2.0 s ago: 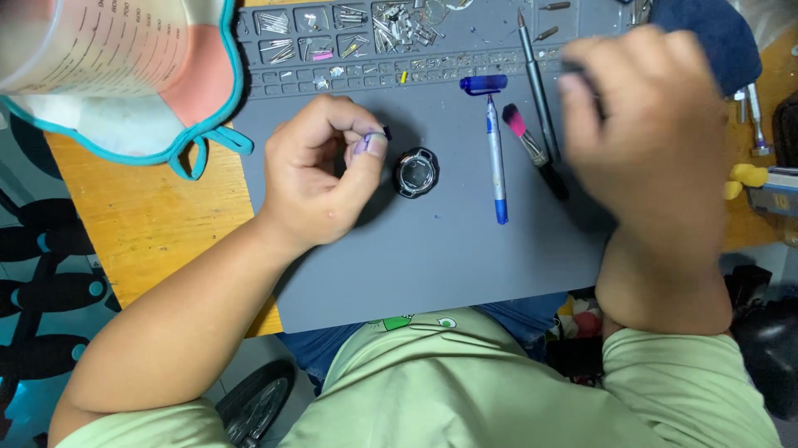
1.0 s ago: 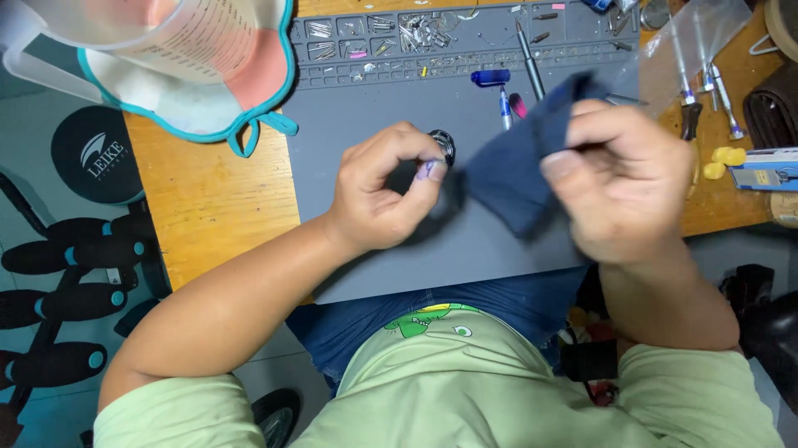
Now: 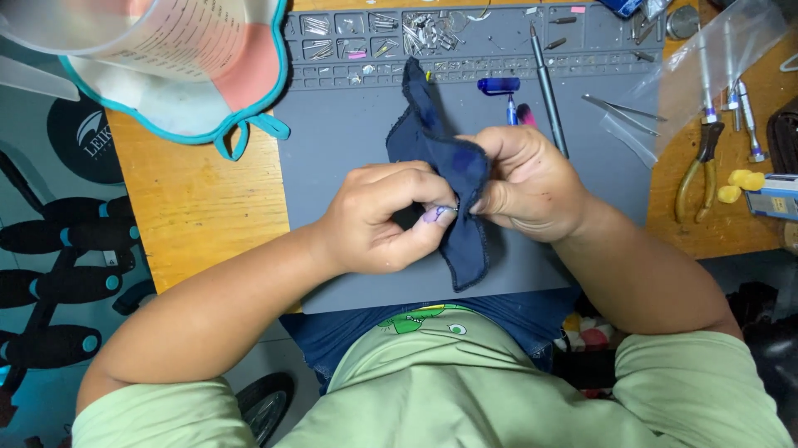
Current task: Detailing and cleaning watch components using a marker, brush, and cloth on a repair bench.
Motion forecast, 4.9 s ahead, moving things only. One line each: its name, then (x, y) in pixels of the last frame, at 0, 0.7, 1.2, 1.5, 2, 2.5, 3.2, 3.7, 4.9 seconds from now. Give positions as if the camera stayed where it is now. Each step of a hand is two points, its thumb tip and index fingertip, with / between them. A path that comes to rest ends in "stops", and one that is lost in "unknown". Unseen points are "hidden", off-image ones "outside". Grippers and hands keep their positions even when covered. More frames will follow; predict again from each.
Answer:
dark blue cleaning cloth: (443, 168) (445, 161) (459, 155) (435, 151) (457, 157) (432, 139) (541, 102) (560, 87) (475, 122)
black and silver watch case: (441, 164) (441, 164) (441, 164) (441, 164) (441, 164) (441, 164) (441, 164) (429, 128) (426, 141)
left hand: (448, 205)/(455, 212) (445, 200)/(458, 204) (441, 188)/(453, 195) (444, 190)/(451, 198) (439, 184)/(450, 190) (433, 168)/(435, 164) (445, 194)/(460, 132) (427, 151)/(442, 106) (454, 172)/(417, 106)
right hand: (461, 204)/(465, 186) (463, 193)/(474, 189) (470, 191)/(483, 182) (454, 196)/(467, 185) (471, 160)/(469, 155) (459, 171)/(459, 161) (587, 92)/(609, 34) (616, 104)/(636, 75) (480, 153)/(469, 151)

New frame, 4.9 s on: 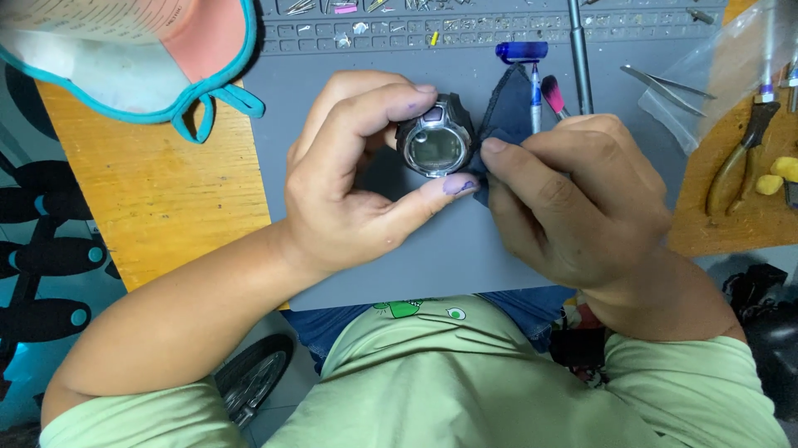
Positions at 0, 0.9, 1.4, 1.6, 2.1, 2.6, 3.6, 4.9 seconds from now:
dark blue cleaning cloth: (505, 124) (494, 156) (492, 156) (496, 186) (493, 187) (498, 158) (486, 148) (512, 180)
black and silver watch case: (435, 141) (441, 216) (447, 196) (433, 158) (430, 138) (445, 129) (444, 134) (448, 136)
left hand: (470, 181)/(424, 95) (467, 262)/(438, 163) (471, 225)/(444, 150) (455, 195)/(425, 103) (443, 185)/(421, 84) (446, 162)/(452, 104) (456, 170)/(452, 100) (445, 149)/(455, 110)
right hand: (503, 155)/(490, 153) (511, 108)/(488, 86) (497, 128)/(481, 118) (503, 128)/(477, 124) (513, 127)/(485, 124) (524, 122)/(524, 110) (528, 136)/(492, 146) (523, 133)/(520, 100)

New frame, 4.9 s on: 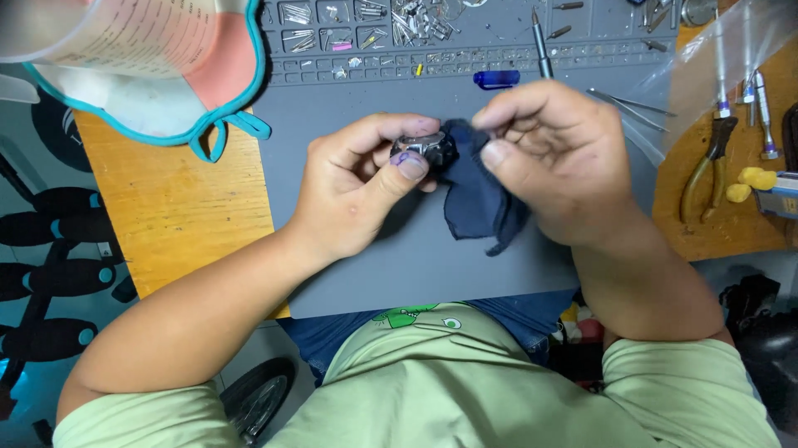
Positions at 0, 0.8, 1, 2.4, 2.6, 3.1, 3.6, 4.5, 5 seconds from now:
dark blue cleaning cloth: (480, 187) (449, 180) (450, 177) (452, 166) (454, 165) (485, 160) (423, 186) (477, 206) (639, 100)
black and silver watch case: (424, 151) (422, 178) (423, 177) (427, 167) (429, 169) (396, 121) (385, 129) (361, 101) (436, 149)
left hand: (421, 161)/(430, 130) (416, 150)/(429, 183) (415, 144)/(427, 182) (432, 175)/(438, 154) (435, 178)/(446, 152) (400, 142)/(411, 109) (348, 169)/(390, 111) (382, 127)/(363, 81) (424, 160)/(443, 138)
right hand: (486, 147)/(482, 120) (465, 160)/(477, 121) (467, 155)/(476, 122) (458, 144)/(471, 119) (463, 147)/(474, 122) (541, 123)/(566, 111) (384, 232)/(377, 209) (502, 172)/(500, 157) (736, 100)/(755, 58)

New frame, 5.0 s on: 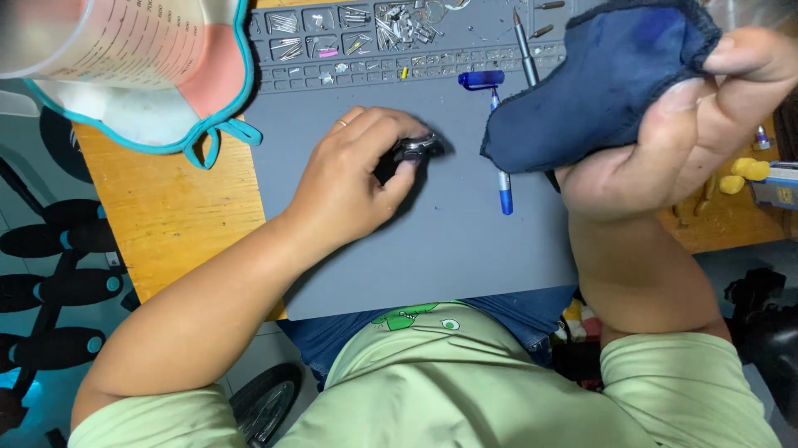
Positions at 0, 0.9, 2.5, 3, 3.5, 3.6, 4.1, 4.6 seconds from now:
dark blue cleaning cloth: (598, 93) (658, 105) hidden hidden hidden (609, 221) (455, 179) (461, 163)
black and silver watch case: (418, 148) (417, 170) (404, 189) (392, 200) (404, 162) (400, 154) (397, 141) (410, 149)
left hand: (407, 160)/(423, 137) (443, 161)/(414, 115) (406, 210)/(411, 172) (405, 215)/(411, 177) (395, 170)/(414, 121) (390, 164)/(410, 117) (385, 151)/(404, 104) (407, 164)/(414, 118)
right hand: (688, 89)/(703, 48) (754, 92)/(768, 63) unknown

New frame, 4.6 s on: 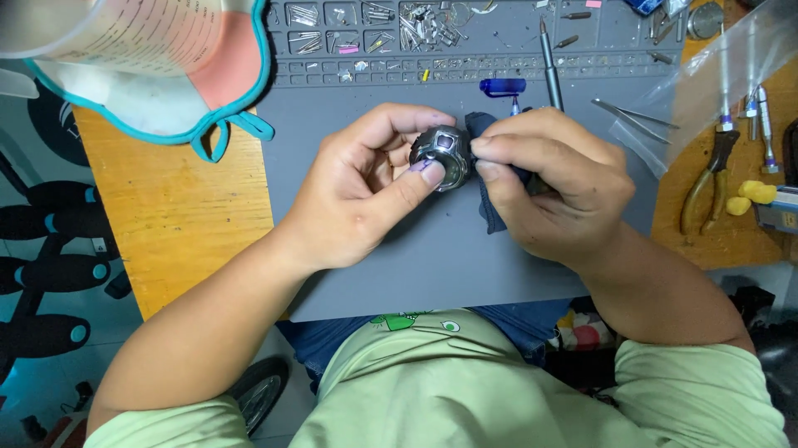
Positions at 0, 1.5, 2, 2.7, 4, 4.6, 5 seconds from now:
dark blue cleaning cloth: (493, 174) (512, 175) (518, 170) (515, 175) (542, 174) (611, 171) (590, 159)
black and silver watch case: (441, 157) (434, 145) (435, 144) (436, 147) (428, 157) (423, 166) (423, 166)
left hand: (438, 172)/(447, 125) (438, 164)/(453, 124) (438, 165)/(457, 126) (441, 167)/(454, 132) (435, 177)/(447, 133) (420, 107)/(426, 86) (423, 80)/(420, 80)
right hand: (487, 153)/(483, 148) (472, 148)/(480, 160) (470, 155)/(487, 149) (481, 154)/(484, 147) (557, 101)/(559, 98) (710, 96)/(709, 77) (680, 95)/(687, 83)

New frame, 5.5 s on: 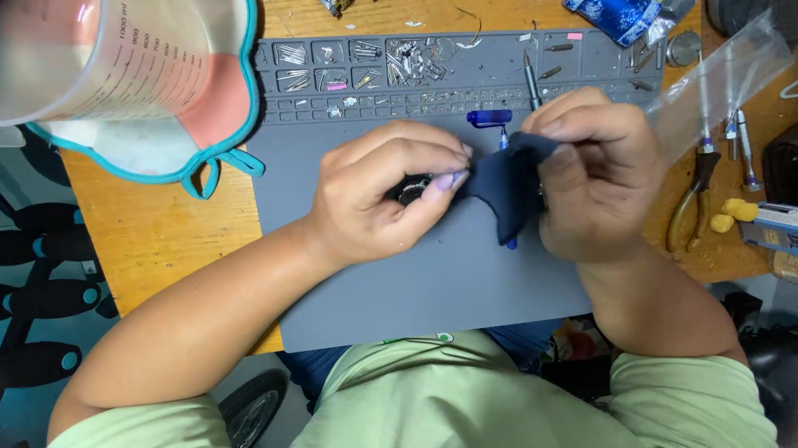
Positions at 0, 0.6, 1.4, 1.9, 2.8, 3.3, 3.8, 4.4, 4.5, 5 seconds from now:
dark blue cleaning cloth: (509, 184) (467, 178) (488, 174) (481, 174) (478, 187) (462, 220) (466, 221) (466, 229) (461, 231) (471, 229)
tiny yellow watch part: hidden hidden (513, 152) (500, 161) (489, 178) (482, 193) (482, 193) (481, 194) (481, 194) hidden
left hand: (454, 167)/(460, 166) (463, 175)/(466, 163) (468, 184)/(492, 162) (471, 178)/(479, 159) (467, 187)/(474, 173) (461, 191)/(463, 186) (465, 193)/(467, 183) (472, 199)/(473, 194) (469, 195)/(472, 191) (471, 191)/(473, 195)
right hand: (557, 144)/(555, 133) (489, 172)/(489, 151) (517, 155)/(510, 142) (497, 157)/(503, 152) (499, 172)/(492, 166) (487, 184)/(490, 177) (484, 180)/(490, 171) (489, 190)/(495, 181) (483, 192)/(493, 182) (490, 194)/(493, 183)

